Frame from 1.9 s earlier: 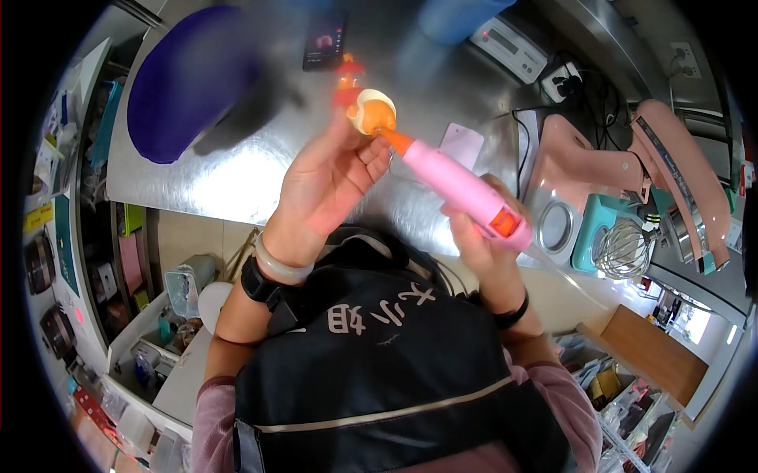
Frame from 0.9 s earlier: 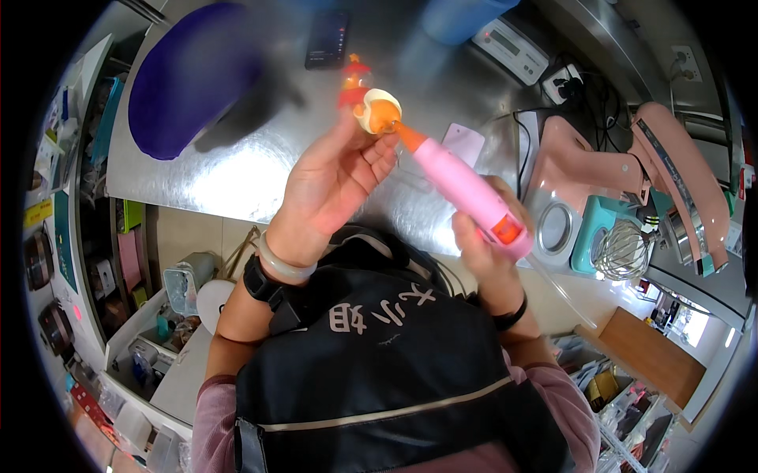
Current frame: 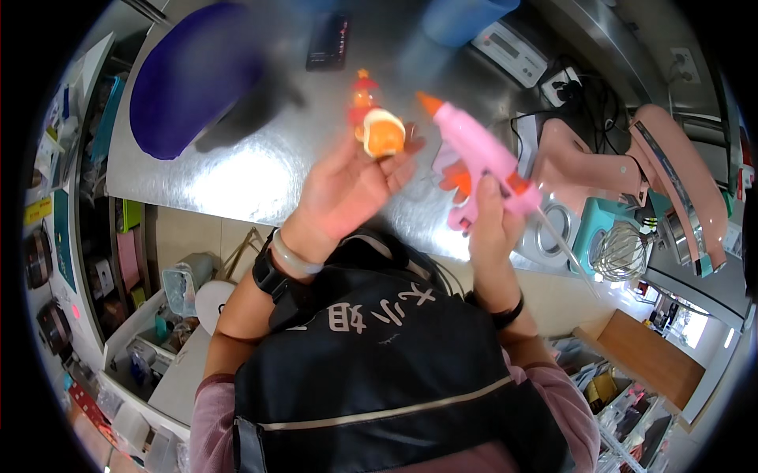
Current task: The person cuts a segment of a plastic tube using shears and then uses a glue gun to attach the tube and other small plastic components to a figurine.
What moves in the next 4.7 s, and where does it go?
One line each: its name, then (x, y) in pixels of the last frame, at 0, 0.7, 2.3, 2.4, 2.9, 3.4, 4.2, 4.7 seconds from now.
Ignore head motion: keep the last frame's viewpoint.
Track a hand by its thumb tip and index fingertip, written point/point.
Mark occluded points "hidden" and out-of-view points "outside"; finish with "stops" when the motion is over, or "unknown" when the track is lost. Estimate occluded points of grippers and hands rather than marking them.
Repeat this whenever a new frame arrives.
orange figurine with red hat: (373, 118) (380, 138) (344, 99) (345, 98) (352, 98) (356, 98) (359, 98) (364, 102)
pink hot glue gun: (478, 153) (423, 143) (487, 165) (466, 174) (451, 186) (456, 189) stops
left hand: (356, 129)/(397, 117) (355, 146)/(398, 118) (322, 110)/(356, 102) (316, 109)/(355, 101) (324, 110)/(359, 100) (333, 109)/(365, 102) (337, 111)/(370, 105) (342, 113)/(375, 111)
right hand: (473, 173)/(463, 156) (479, 166)/(489, 148) (467, 183)/(469, 146) (443, 200)/(451, 164) (424, 210)/(448, 179) (429, 208)/(450, 182) (430, 208)/(451, 191) (427, 209)/(451, 195)

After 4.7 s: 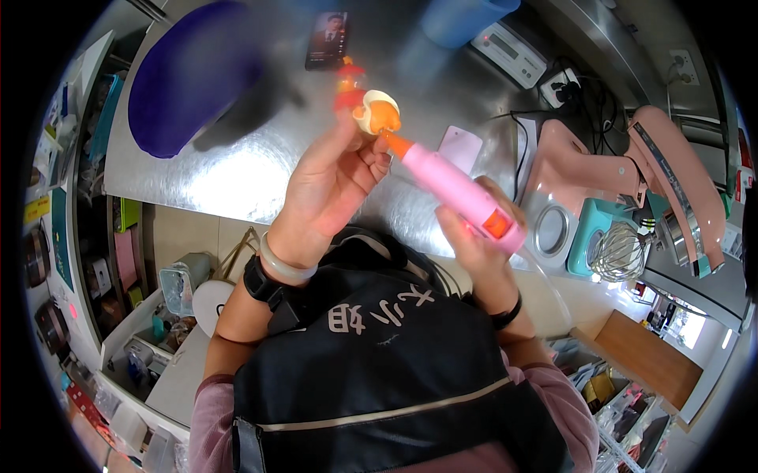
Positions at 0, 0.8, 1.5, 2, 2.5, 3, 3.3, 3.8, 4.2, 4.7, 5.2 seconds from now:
orange figurine with red hat: (364, 102) (367, 104) (367, 103) (363, 101) (358, 101) (358, 102) (359, 103) (358, 104) (354, 104) (353, 102) (348, 115)
pink hot glue gun: (457, 193) (462, 195) (463, 196) (451, 204) (467, 191) (463, 194) (464, 195) (466, 195) (466, 196) (457, 197) (435, 189)
left hand: (342, 113)/(374, 110) (345, 116)/(377, 114) (335, 116)/(371, 107) (339, 115)/(373, 111) (328, 112)/(367, 103) (329, 115)/(368, 108) (329, 114)/(368, 106) (329, 116)/(367, 107) (327, 116)/(365, 106) (315, 113)/(368, 103) (306, 119)/(351, 104)
right hand: (426, 209)/(450, 196) (431, 209)/(458, 206) (448, 207)/(457, 192) (444, 202)/(460, 192) (436, 212)/(458, 191) (432, 211)/(458, 203) (442, 208)/(459, 194) (447, 208)/(459, 192) (443, 207)/(460, 196) (426, 215)/(453, 200) (436, 190)/(456, 179)

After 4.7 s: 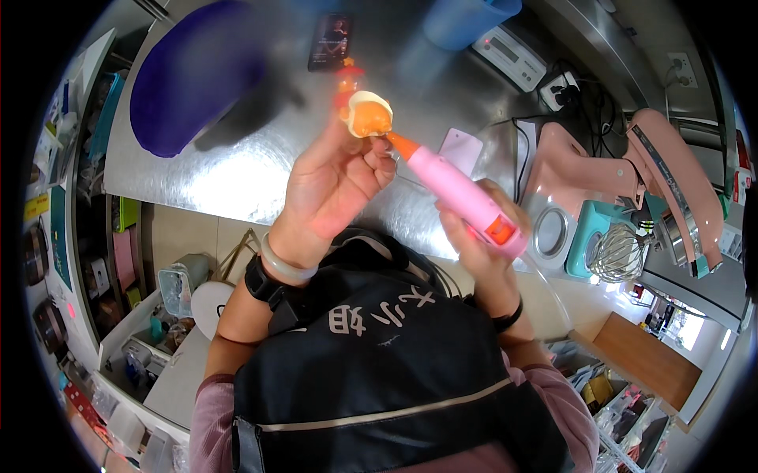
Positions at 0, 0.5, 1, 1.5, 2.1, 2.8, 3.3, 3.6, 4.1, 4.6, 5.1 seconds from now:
orange figurine with red hat: (359, 103) (353, 116) (267, 118) (264, 125) (277, 114) (306, 80) (334, 89) (333, 94) (337, 108) (335, 109) (361, 103)
pink hot glue gun: (462, 196) (440, 189) (466, 113) (454, 119) stops
clear round plastic base: hidden hidden hidden hidden (429, 128) (396, 117) (378, 114) (371, 121) (374, 134) (353, 147) hidden
left hand: (321, 113)/(373, 104) (313, 118)/(357, 104) (241, 131)/(289, 112) (244, 137)/(276, 120) (255, 128)/(286, 111) (302, 100)/(313, 68) (347, 124)/(324, 67) (353, 133)/(326, 73) (358, 147)/(338, 87) (347, 140)/(333, 95) (304, 122)/(352, 89)
right hand: (430, 215)/(457, 200) (439, 191)/(459, 180) (467, 112)/(461, 120) (437, 188)/(445, 169) (418, 156)/(418, 142) (426, 106)/(406, 106) (393, 124)/(372, 112) (392, 125)/(370, 114) (388, 134)/(369, 124) (356, 153)/(343, 148) (375, 157)/(354, 155)

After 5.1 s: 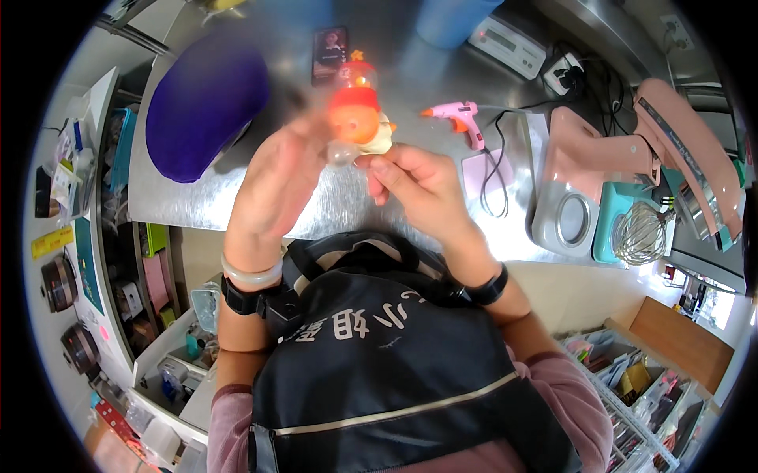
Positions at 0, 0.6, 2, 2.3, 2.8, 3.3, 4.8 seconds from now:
orange figurine with red hat: (358, 115) (358, 126) (368, 129) (365, 161) (365, 150) (329, 142) (321, 121)
pink hot glue gun: (459, 117) (459, 117) (459, 117) (459, 117) (459, 117) (459, 117) (505, 86)
left hand: (302, 140)/(346, 104) (369, 160)/(363, 120) (375, 185)/(358, 124) (367, 184)/(355, 134) (360, 186)/(369, 150) (326, 156)/(336, 153) (306, 120)/(324, 116)
right hand: (378, 163)/(359, 164) (382, 171)/(365, 182) (379, 167)/(364, 169) (375, 176)/(366, 169) (390, 152)/(391, 90) (380, 138)/(382, 121) (490, 119)/(481, 94)

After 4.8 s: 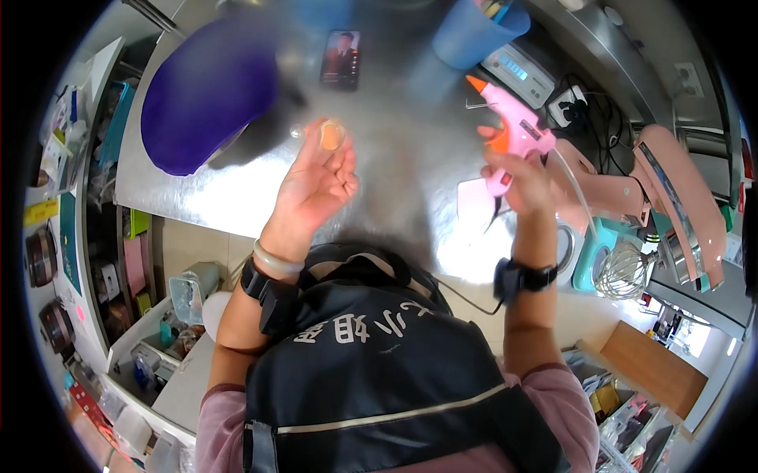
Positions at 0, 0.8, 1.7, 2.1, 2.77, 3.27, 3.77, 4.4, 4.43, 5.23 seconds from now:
orange figurine with red hat: (326, 132) (351, 135) (359, 139) (358, 139) (356, 136) (356, 137) (368, 147) (366, 145) stops
pink hot glue gun: (516, 123) (458, 182) (465, 185) (470, 188) (459, 199) (485, 185) (458, 197) (477, 197) stops
clear round plastic base: (332, 135) (366, 139) (372, 148) (372, 149) (373, 143) (372, 149) (385, 161) (379, 156) stops
left hand: (311, 129)/(329, 127) (338, 127)/(359, 128) (347, 130)/(374, 142) (347, 130)/(375, 142) (336, 128)/(372, 134) (347, 127)/(373, 139) (367, 135)/(385, 155) (359, 132)/(381, 148) (357, 132)/(380, 147) (356, 134)/(374, 140)
right hand: (496, 152)/(490, 125) (447, 216)/(451, 196) (453, 214)/(470, 201) (456, 218)/(472, 207) (443, 224)/(465, 218) (476, 214)/(483, 197) (461, 218)/(489, 203) (474, 218)/(492, 204) (474, 221)/(491, 207) (467, 216)/(487, 205)

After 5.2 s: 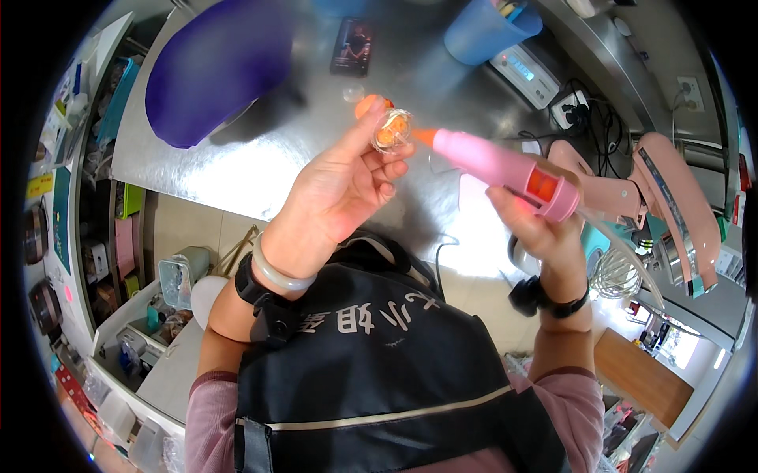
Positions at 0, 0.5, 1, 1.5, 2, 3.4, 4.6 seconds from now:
orange figurine with red hat: (380, 119) (383, 120) (372, 110) (370, 111) (369, 111) (347, 105) (307, 111)
pink hot glue gun: (502, 170) (504, 165) (469, 194) (464, 193) (482, 186) (489, 130) hidden
clear round plastic base: (393, 131) (395, 131) (395, 117) (391, 117) (388, 122) (370, 123) (324, 117)
clear plastic tube segment: hidden hidden hidden hidden hidden (397, 142) (415, 107)
left hand: (377, 106)/(392, 116) (379, 105)/(396, 123) (365, 99)/(388, 113) (360, 103)/(388, 112) (357, 104)/(387, 115) (337, 102)/(364, 103) (296, 107)/(324, 110)
right hand: (483, 194)/(503, 185) (488, 189)/(502, 182) (452, 215)/(478, 191) (447, 215)/(473, 201) (463, 205)/(489, 197) (474, 152)/(482, 149) (411, 114)/(414, 94)

